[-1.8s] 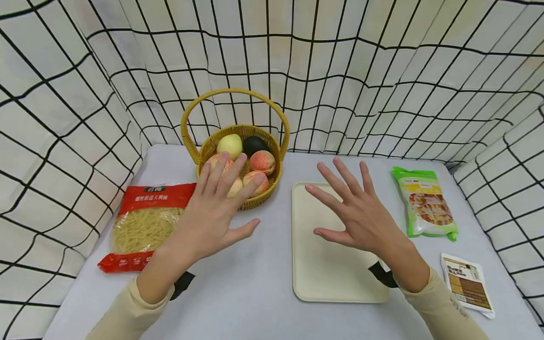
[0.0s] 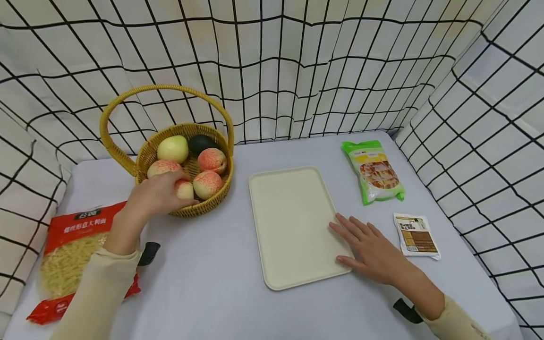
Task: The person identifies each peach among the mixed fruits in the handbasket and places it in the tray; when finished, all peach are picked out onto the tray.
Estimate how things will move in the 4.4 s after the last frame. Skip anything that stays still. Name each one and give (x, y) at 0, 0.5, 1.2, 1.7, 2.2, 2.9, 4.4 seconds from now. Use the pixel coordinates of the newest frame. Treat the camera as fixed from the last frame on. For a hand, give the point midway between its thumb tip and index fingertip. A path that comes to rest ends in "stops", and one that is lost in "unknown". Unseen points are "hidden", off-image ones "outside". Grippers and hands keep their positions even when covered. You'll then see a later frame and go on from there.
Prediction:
pink and cream peach: (181, 191) (182, 192) (175, 184) (207, 186) (221, 189) (247, 190) (265, 193)
left hand: (185, 194) (185, 193) (178, 182) (209, 182) (226, 186) (251, 190) (269, 194)

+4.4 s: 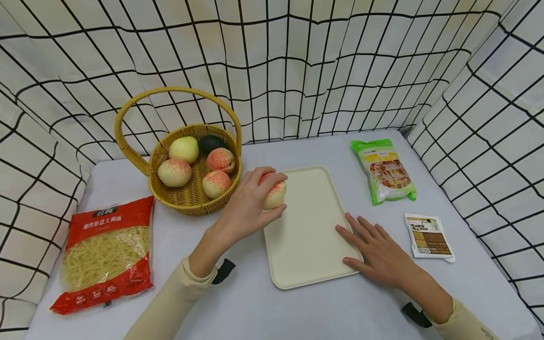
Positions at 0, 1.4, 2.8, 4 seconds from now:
pink and cream peach: (272, 192) (273, 198) (273, 201) (274, 203)
left hand: (275, 193) (274, 199) (273, 202) (274, 204)

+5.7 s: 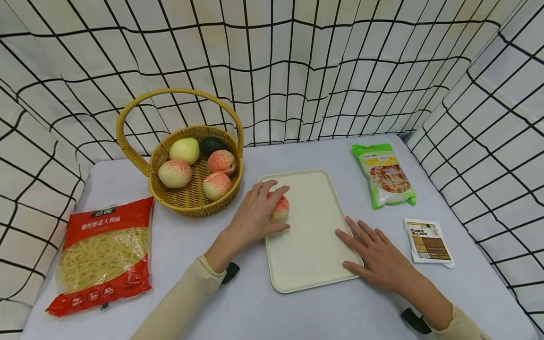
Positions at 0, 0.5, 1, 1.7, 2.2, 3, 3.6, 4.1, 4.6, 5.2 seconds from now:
left hand: (278, 207) (275, 206) (271, 205) (263, 201) (253, 196) (234, 189) (210, 181) (195, 179) (184, 175) (182, 171)

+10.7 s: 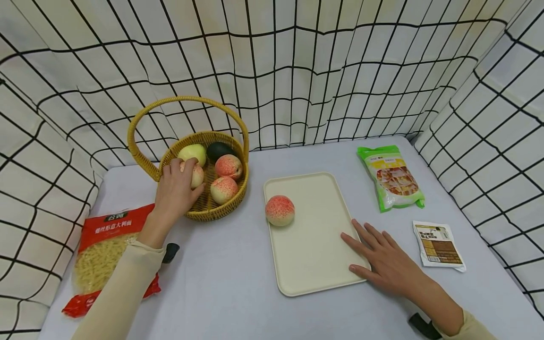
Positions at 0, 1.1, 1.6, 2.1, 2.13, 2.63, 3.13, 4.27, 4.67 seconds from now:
pink and cream peach: (190, 175) (190, 174) (190, 174) (192, 174) (193, 174) (197, 172) (202, 171) (221, 170) (228, 169)
left hand: (190, 173) (189, 172) (190, 172) (192, 172) (192, 172) (197, 170) (204, 170) (221, 169) (229, 168)

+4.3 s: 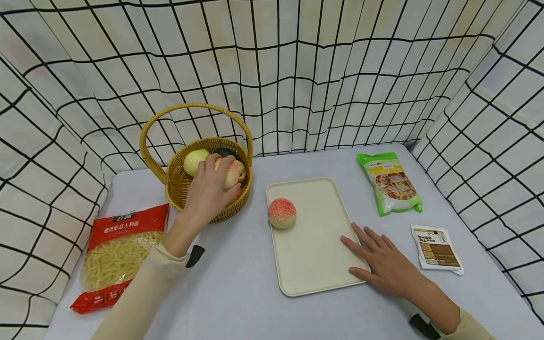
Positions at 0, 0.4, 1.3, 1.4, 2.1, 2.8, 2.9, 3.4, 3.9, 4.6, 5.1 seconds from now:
pink and cream peach: (226, 173) (233, 172) (251, 175) (253, 176) (272, 183) (291, 188) (294, 189) (302, 191) (311, 195) (316, 199) (317, 202)
left hand: (226, 172) (233, 171) (252, 174) (255, 175) (273, 183) (291, 189) (294, 189) (301, 192) (310, 196) (316, 201) (316, 205)

